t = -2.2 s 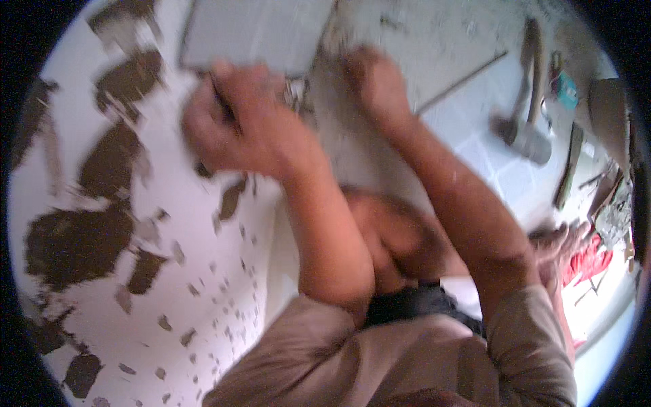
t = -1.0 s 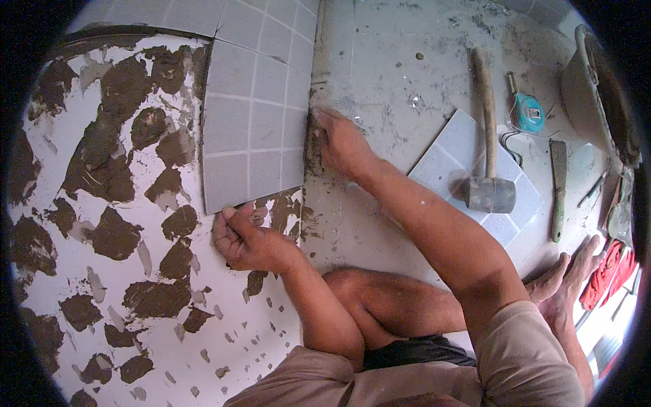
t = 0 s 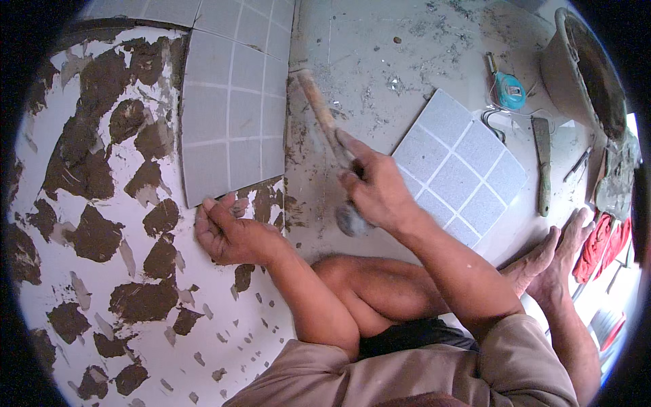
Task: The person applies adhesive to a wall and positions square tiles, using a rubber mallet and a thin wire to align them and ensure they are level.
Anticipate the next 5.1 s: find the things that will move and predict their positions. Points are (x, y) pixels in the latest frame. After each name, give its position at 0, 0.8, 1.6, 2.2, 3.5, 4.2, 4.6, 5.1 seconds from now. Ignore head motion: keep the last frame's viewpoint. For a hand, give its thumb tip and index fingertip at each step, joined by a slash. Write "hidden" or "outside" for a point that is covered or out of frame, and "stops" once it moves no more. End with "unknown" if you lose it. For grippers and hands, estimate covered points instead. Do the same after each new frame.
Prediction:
rubber mallet with wooden handle: (336, 148) (318, 157) (321, 160) (320, 180) (484, 197) stops
left hand: (208, 201)/(209, 201) (208, 203)/(210, 203) (211, 204)/(212, 203) (216, 205)/(216, 200) (341, 138)/(342, 143) (350, 172)/(344, 173) (364, 176)/(355, 173) (346, 209)/(333, 204)
right hand: (349, 173)/(348, 136) (324, 181)/(326, 146) (329, 189)/(329, 155) (330, 200)/(327, 168) (627, 217)/(629, 208) (534, 253)/(555, 230) (537, 255)/(567, 225) (542, 255)/(577, 232)

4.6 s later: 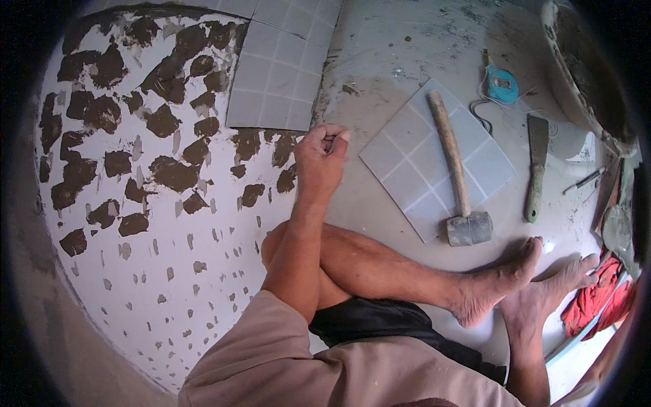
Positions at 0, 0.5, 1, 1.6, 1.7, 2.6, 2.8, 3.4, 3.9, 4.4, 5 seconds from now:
left hand: (347, 134)/(343, 133) (323, 152)/(319, 149) (295, 235)/(292, 223) (333, 234)/(319, 219) stops
right hand: (511, 262)/(547, 231) (512, 260)/(552, 234) (541, 247)/(578, 228) (315, 18)/(318, 23) (271, 5)/(268, 11) (234, 40)/(238, 43) (237, 43)/(234, 45) outside/(238, 2) (283, 3)/outside (279, 16)/(269, 11) (277, 12)/(268, 5)

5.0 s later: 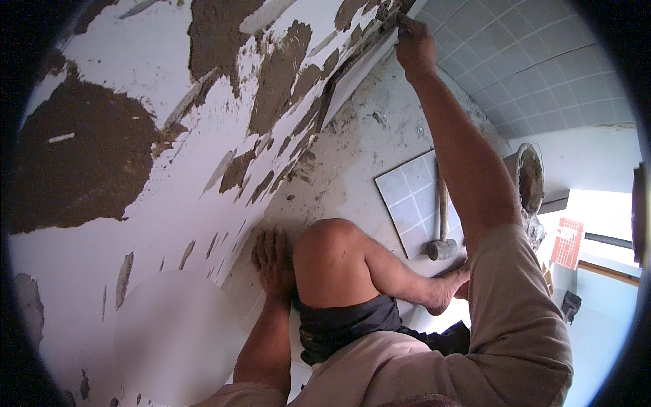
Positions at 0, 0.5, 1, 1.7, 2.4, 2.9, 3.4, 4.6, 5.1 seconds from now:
right hand: (401, 28)/(398, 15) (391, 36)/(389, 25) (370, 48)/(371, 40) (361, 78)/(349, 60) (404, 38)/(389, 24) (407, 38)/(396, 23) (403, 26)/(398, 20) (344, 133)/(340, 133) (457, 168)/(455, 166)

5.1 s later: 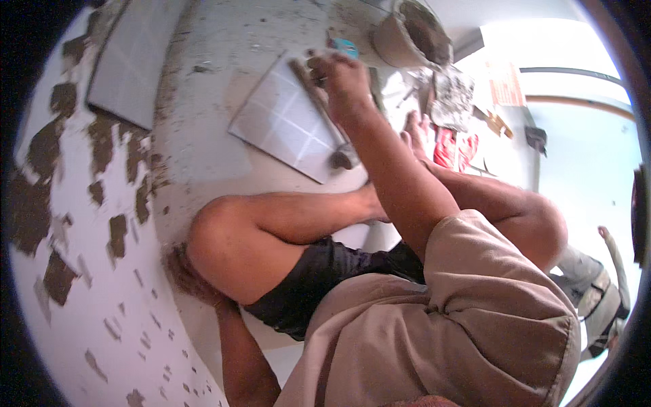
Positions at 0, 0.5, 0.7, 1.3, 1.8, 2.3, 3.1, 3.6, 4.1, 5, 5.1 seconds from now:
plumb bob with white string: hidden hidden hidden hidden (364, 59) (376, 63) (350, 9) outside (347, 42) (362, 49) (347, 55)
left hand: (208, 251)/(181, 244) (418, 181)/(424, 126) (410, 193)/(414, 131) (298, 164)/(269, 132) (296, 112)/(291, 96) (357, 62)/(354, 57) outside outside (190, 146)/(182, 145) (362, 57)/(362, 65) (357, 71)/(353, 76)
right hand: (317, 57)/(315, 57) (467, 118)/(470, 125) (443, 149)/(443, 148) (449, 125)/(449, 124) (372, 68)/(373, 62) (438, 78)/(432, 70) (454, 103)/(445, 97) (389, 89)/(383, 90) (365, 22)/(360, 14) (369, 58)/(350, 54) (368, 37)/(353, 34)

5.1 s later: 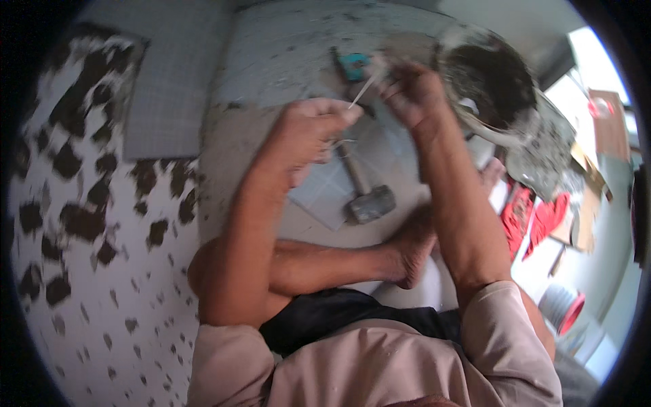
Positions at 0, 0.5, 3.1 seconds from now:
plumb bob with white string: (364, 89) (228, 89) (217, 148)
left hand: (353, 115)/(358, 119) (148, 153)/(161, 137) unknown
right hand: (405, 59)/(387, 57) (323, 65)/(321, 57) (216, 162)/(214, 141)

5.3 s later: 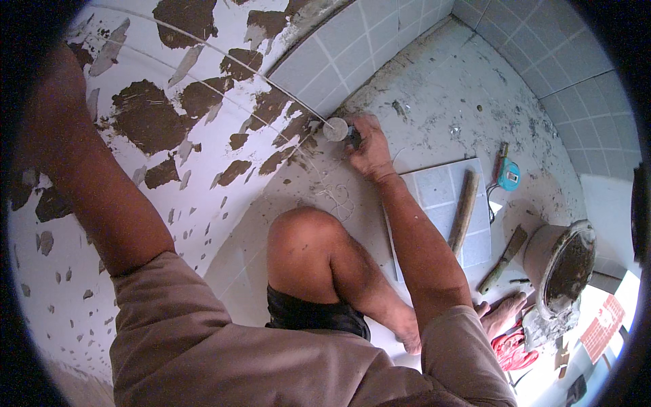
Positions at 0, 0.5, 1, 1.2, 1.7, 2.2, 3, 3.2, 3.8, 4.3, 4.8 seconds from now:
plumb bob with white string: (338, 130) (338, 130) (352, 128) (355, 130) (439, 184) (493, 232) (505, 268) (505, 268) hidden hidden hidden
right hand: (351, 143)/(345, 122) (339, 146)/(343, 122) (340, 148)/(342, 121) (335, 145)/(336, 121) (405, 175)/(408, 166) (493, 236)/(495, 239) outside outside outside outside outside

